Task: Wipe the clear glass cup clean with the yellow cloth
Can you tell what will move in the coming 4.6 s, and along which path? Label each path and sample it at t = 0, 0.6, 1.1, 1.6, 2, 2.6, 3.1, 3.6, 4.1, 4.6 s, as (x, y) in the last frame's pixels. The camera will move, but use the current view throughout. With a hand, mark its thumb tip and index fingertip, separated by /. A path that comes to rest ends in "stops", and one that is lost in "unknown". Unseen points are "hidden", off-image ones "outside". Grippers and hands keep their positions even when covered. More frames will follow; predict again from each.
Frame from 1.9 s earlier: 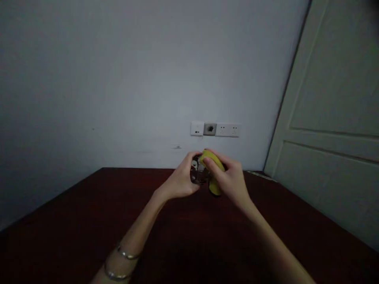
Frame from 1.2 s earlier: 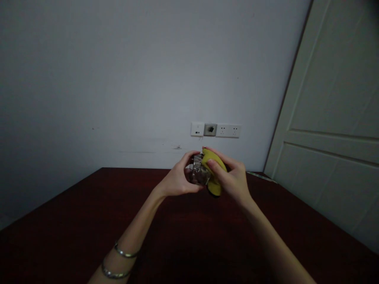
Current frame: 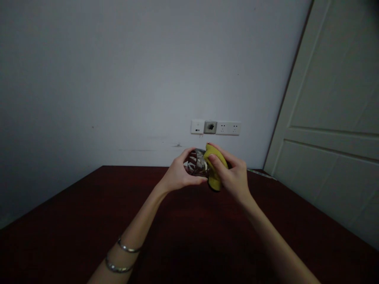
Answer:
yellow cloth: (215, 165) (210, 165) (206, 165) (211, 168) (210, 169) (211, 170) (209, 166) (212, 166) (208, 169) (211, 170)
left hand: (208, 181)/(199, 151) (204, 179)/(199, 153) (208, 182)/(200, 159) (203, 181)/(198, 158) (202, 180)/(196, 159) (201, 180)/(196, 159) (198, 172)/(198, 160) (201, 188)/(203, 162) (202, 190)/(199, 158) (201, 184)/(200, 154)
right hand: (209, 156)/(208, 145) (202, 164)/(201, 148) (199, 170)/(197, 154) (204, 165)/(204, 151) (203, 163)/(204, 150) (203, 166)/(202, 152) (194, 185)/(205, 148) (197, 181)/(209, 148) (200, 170)/(203, 149) (207, 160)/(204, 151)

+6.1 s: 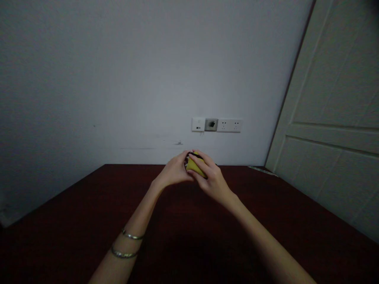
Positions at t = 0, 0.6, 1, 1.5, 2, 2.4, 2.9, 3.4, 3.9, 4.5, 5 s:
yellow cloth: (197, 166) (203, 165) (205, 164) (207, 165) (207, 165) (204, 163) (207, 166) (201, 164) (198, 165) (201, 164) (205, 165)
left hand: (196, 177)/(196, 154) (199, 180)/(198, 157) (202, 178)/(199, 156) (203, 179)/(198, 156) (202, 176)/(198, 158) (201, 171)/(200, 163) (200, 186)/(198, 153) (198, 179)/(197, 151) (198, 180)/(198, 151) (196, 179)/(200, 152) (199, 182)/(200, 153)
right hand: (192, 171)/(189, 155) (195, 165)/(194, 151) (197, 167)/(196, 150) (199, 167)/(197, 150) (204, 164)/(202, 145) (192, 181)/(201, 146) (195, 175)/(201, 147) (195, 168)/(192, 152) (192, 173)/(189, 154) (195, 168)/(194, 151) (197, 162)/(198, 150)

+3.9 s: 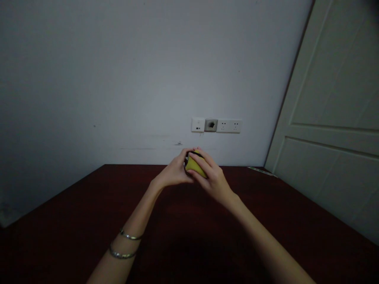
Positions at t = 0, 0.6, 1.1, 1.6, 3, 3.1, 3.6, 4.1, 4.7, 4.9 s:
yellow cloth: (197, 165) (200, 165) (204, 165) (201, 163) (210, 166) (210, 166) (205, 162) (208, 165) (200, 163) (205, 162)
left hand: (197, 180)/(197, 151) (195, 179)/(199, 153) (198, 182)/(200, 154) (197, 176)/(195, 155) (202, 183)/(200, 155) (204, 183)/(200, 155) (201, 171)/(198, 160) (195, 187)/(193, 150) (198, 179)/(196, 153) (200, 180)/(198, 153)
right hand: (191, 173)/(188, 154) (194, 168)/(193, 151) (196, 162)/(197, 150) (194, 164)/(195, 150) (206, 154)/(202, 147) (205, 154)/(201, 148) (194, 178)/(200, 144) (196, 171)/(202, 145) (194, 166)/(194, 150) (201, 158)/(198, 148)

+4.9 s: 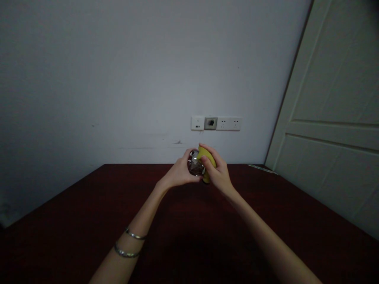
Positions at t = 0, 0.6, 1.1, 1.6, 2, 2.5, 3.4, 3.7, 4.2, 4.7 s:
yellow cloth: (207, 161) (204, 162) (199, 162) (198, 161) (205, 161) (207, 161) (209, 162) (207, 164) (205, 163) (203, 161)
left hand: (202, 178)/(199, 151) (200, 175)/(197, 149) (200, 173)/(199, 147) (199, 170)/(198, 149) (202, 174)/(196, 152) (205, 176)/(199, 156) (206, 175)/(201, 158) (206, 176)/(203, 158) (203, 172)/(200, 156) (200, 170)/(196, 155)
right hand: (202, 157)/(200, 147) (198, 160)/(197, 148) (193, 166)/(191, 151) (192, 168)/(190, 153) (197, 159)/(197, 147) (202, 154)/(201, 145) (203, 154)/(202, 144) (200, 171)/(195, 155) (198, 170)/(194, 154) (195, 167)/(192, 153)

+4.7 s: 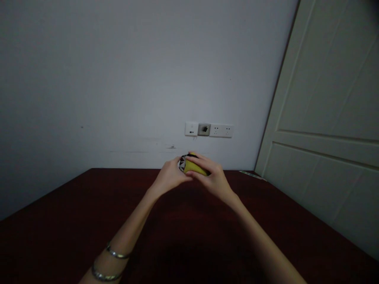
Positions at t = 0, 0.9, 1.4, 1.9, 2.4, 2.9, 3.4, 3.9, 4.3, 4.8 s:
left hand: (193, 176)/(189, 161) (196, 175)/(192, 172) (192, 188)/(192, 167) (194, 183)/(191, 159) (196, 184)/(190, 156) (195, 183)/(190, 152) (195, 183)/(190, 152) (188, 176)/(188, 151) (188, 178)/(189, 152) (196, 188)/(191, 158)
right hand: (188, 173)/(185, 158) (191, 187)/(195, 147) (191, 179)/(196, 147) (196, 163)/(195, 147) (200, 156)/(196, 148) (197, 157)/(195, 148) (196, 161)/(195, 149) (188, 170)/(187, 153) (188, 170)/(186, 154) (196, 159)/(195, 149)

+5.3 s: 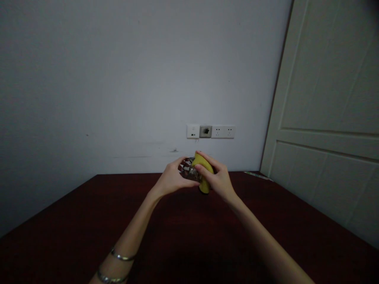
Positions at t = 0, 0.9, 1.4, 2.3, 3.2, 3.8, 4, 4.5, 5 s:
clear glass cup: (189, 170) (187, 166) (192, 168) (195, 168) (191, 172) (192, 174) stops
left hand: (199, 184)/(191, 159) (198, 180)/(193, 160) (200, 182)/(197, 165) (196, 195)/(190, 151) (200, 191)/(196, 159) (198, 192)/(196, 159) (197, 193)/(197, 160) (199, 195)/(199, 160) (199, 192)/(199, 165)
right hand: (196, 166)/(195, 152) (193, 175)/(192, 156) (206, 165)/(201, 149) (194, 177)/(203, 148) (203, 165)/(198, 152) (201, 163)/(198, 152) (201, 164)/(198, 153) (204, 161)/(199, 153) (196, 168)/(194, 153)

